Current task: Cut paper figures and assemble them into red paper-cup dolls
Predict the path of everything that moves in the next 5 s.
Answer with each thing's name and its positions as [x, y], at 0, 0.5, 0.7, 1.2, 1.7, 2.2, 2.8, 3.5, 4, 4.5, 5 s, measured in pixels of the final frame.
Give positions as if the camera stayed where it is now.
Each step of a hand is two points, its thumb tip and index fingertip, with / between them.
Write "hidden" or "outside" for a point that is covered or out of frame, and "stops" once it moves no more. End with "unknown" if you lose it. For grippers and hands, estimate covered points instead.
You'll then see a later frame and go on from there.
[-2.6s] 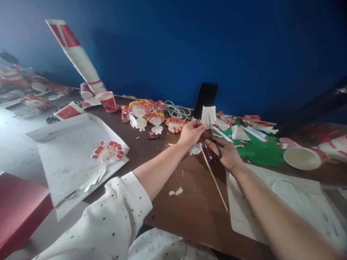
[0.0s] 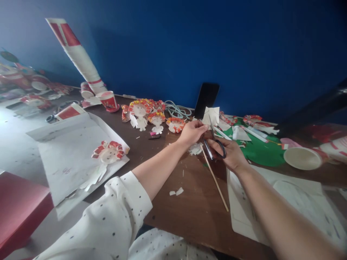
black-handled scissors: [213, 135] [214, 135] [213, 135] [212, 136] [208, 137] [214, 131] [221, 124] [224, 124] [222, 125] [223, 124] [225, 124]
white paper cutout piece: [211, 117] [212, 118] [212, 118] [209, 118] [196, 112] [210, 120] [213, 120] [216, 121] stops
left hand: [209, 125]/[205, 130] [210, 127]/[206, 130] [209, 126]/[205, 130] [207, 126]/[203, 129] [196, 119]/[193, 125] [207, 128]/[202, 132] [211, 131]/[205, 133] [212, 130]/[207, 131] [212, 129]/[205, 131] [209, 130]/[204, 131] [209, 130]/[203, 132]
right hand: [208, 142]/[210, 148] [208, 142]/[210, 148] [208, 142]/[207, 145] [206, 142]/[202, 142] [204, 145]/[201, 144] unknown

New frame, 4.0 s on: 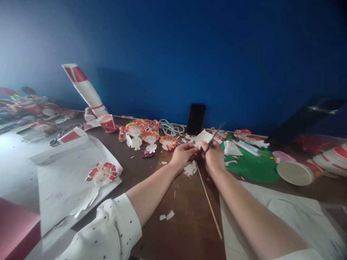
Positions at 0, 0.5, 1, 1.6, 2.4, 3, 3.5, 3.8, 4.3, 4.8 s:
black-handled scissors: [210, 143] [210, 142] [211, 142] [215, 140] [208, 144] [202, 144] [192, 148] stops
white paper cutout piece: [203, 139] [203, 139] [203, 139] [206, 137] [197, 135] [189, 131] [185, 129] stops
left hand: [200, 148]/[195, 149] [198, 148]/[194, 149] [198, 148]/[193, 150] [193, 144]/[193, 144] [195, 145]/[193, 146] [189, 141]/[189, 141] stops
right hand: [201, 142]/[204, 142] [201, 142]/[203, 143] [203, 139]/[208, 141] [205, 139]/[207, 136] [198, 144]/[201, 139] [194, 145]/[193, 144] [185, 153]/[185, 152] [185, 154]/[185, 155] stops

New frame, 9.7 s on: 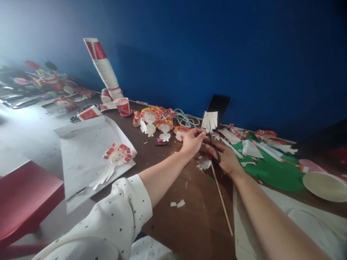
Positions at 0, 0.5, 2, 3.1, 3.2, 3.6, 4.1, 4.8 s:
black-handled scissors: [211, 142] [212, 142] [209, 141] [222, 138] [224, 137] [232, 140] [223, 141] [209, 141]
white paper cutout piece: [210, 121] [210, 121] [207, 118] [210, 120] [210, 120] [225, 133] [214, 136] [201, 121]
left hand: [205, 132]/[205, 134] [206, 132]/[205, 134] [203, 128]/[203, 131] [205, 129]/[205, 133] [206, 130]/[206, 134] [218, 144]/[216, 147] [209, 134]/[206, 137] [197, 123]/[194, 126]
right hand: [205, 145]/[204, 150] [206, 145]/[202, 146] [204, 146]/[201, 149] [213, 140]/[210, 136] [215, 138]/[213, 134] [221, 139]/[221, 136] [212, 142]/[214, 136] [202, 144]/[199, 146]

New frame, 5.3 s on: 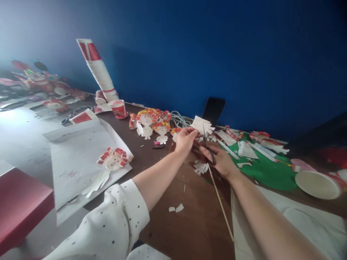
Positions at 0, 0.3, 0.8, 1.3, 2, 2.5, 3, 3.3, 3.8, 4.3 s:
left hand: [198, 129]/[195, 130] [197, 129]/[195, 129] [198, 129]/[195, 129] [197, 129]/[195, 129] [198, 129]/[195, 130] [197, 129]/[195, 130] [199, 130]/[196, 131] [197, 128]/[197, 131] [201, 132]/[199, 136] [201, 133]/[199, 137]

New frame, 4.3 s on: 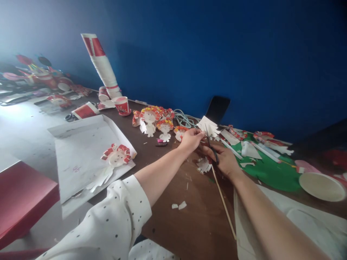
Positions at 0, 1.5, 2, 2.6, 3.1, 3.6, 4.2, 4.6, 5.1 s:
left hand: [205, 131]/[203, 136] [207, 134]/[204, 138] [208, 134]/[204, 138] [207, 135]/[203, 138] [207, 135]/[202, 139] [207, 136]/[202, 139] [208, 137]/[203, 140] stops
right hand: [203, 147]/[203, 153] [205, 148]/[208, 158] [206, 148]/[210, 157] [207, 149]/[208, 156] [208, 150]/[206, 154] [209, 151]/[209, 157] stops

